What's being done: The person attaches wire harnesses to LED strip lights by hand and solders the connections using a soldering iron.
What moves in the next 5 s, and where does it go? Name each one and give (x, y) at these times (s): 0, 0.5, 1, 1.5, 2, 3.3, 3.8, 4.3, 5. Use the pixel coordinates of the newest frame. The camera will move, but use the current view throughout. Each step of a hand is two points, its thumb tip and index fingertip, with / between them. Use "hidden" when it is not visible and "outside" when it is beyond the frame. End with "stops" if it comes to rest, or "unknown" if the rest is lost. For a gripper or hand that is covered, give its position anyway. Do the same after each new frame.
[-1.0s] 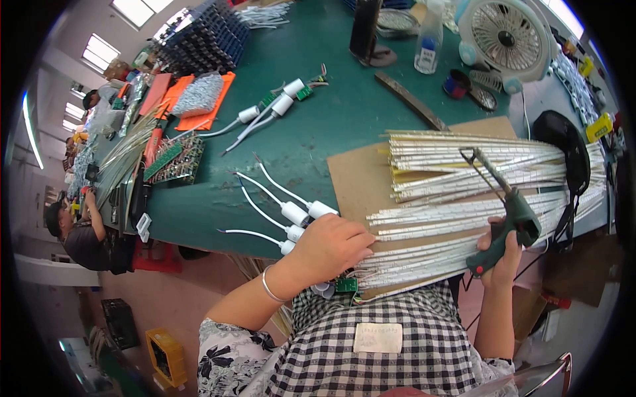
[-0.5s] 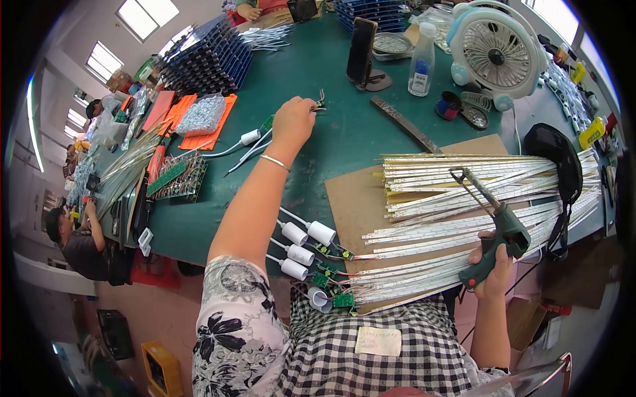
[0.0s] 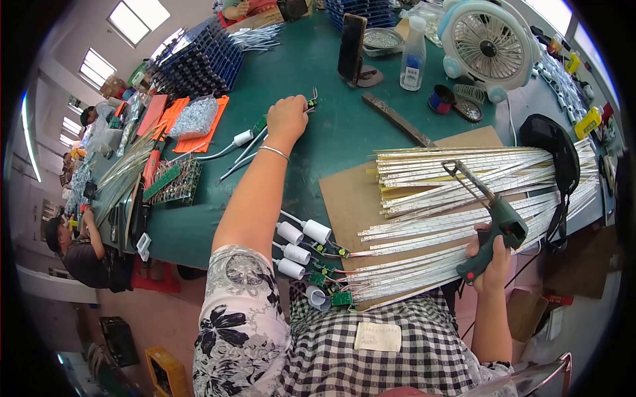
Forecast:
green soldering gun: (502, 217) (504, 213) (505, 210) (503, 212) (467, 248) (453, 292) (446, 229) (388, 229) (393, 225)
wire harness with white end cap and driver board: (272, 129) (278, 192) (272, 237) (271, 238) (311, 237) (311, 235) (314, 239) (319, 243) (323, 243)
left hand: (305, 111)/(302, 108) (318, 192)/(316, 189) (308, 254)/(305, 251) (319, 243)/(320, 239) (361, 258)/(366, 252) (362, 248)/(363, 245) (359, 255)/(357, 254) (365, 261)/(363, 261) (367, 262)/(363, 259)
right hand: (500, 234)/(491, 221) (501, 231)/(492, 215) (503, 227)/(492, 213) (499, 237)/(489, 217) (462, 273)/(456, 246) (442, 306)/(438, 302) (424, 264)/(420, 250) (373, 267)/(375, 254) (376, 265)/(379, 250)

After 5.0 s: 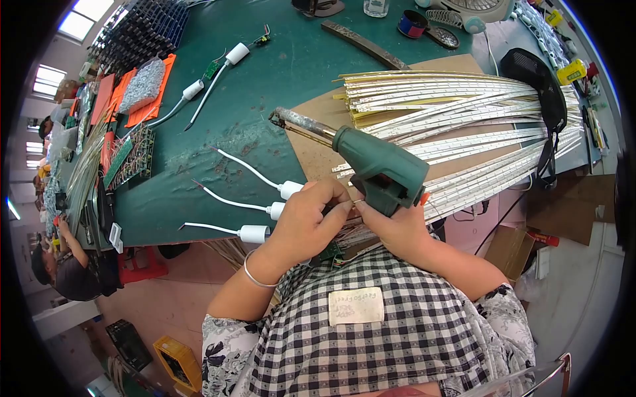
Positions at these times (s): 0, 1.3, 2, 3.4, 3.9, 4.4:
green soldering gun: (372, 159) (459, 231) (439, 238) (435, 240) (433, 241) (455, 167)
wire harness with white end cap and driver board: (290, 190) (272, 184) stops
left hand: (347, 205)/(341, 203) (335, 199)/(340, 193) stops
right hand: (358, 207)/(359, 189) (437, 248)/(436, 231) (428, 259)/(425, 237) (424, 260)/(424, 235) (420, 263)/(423, 234) (444, 205)/(432, 172)

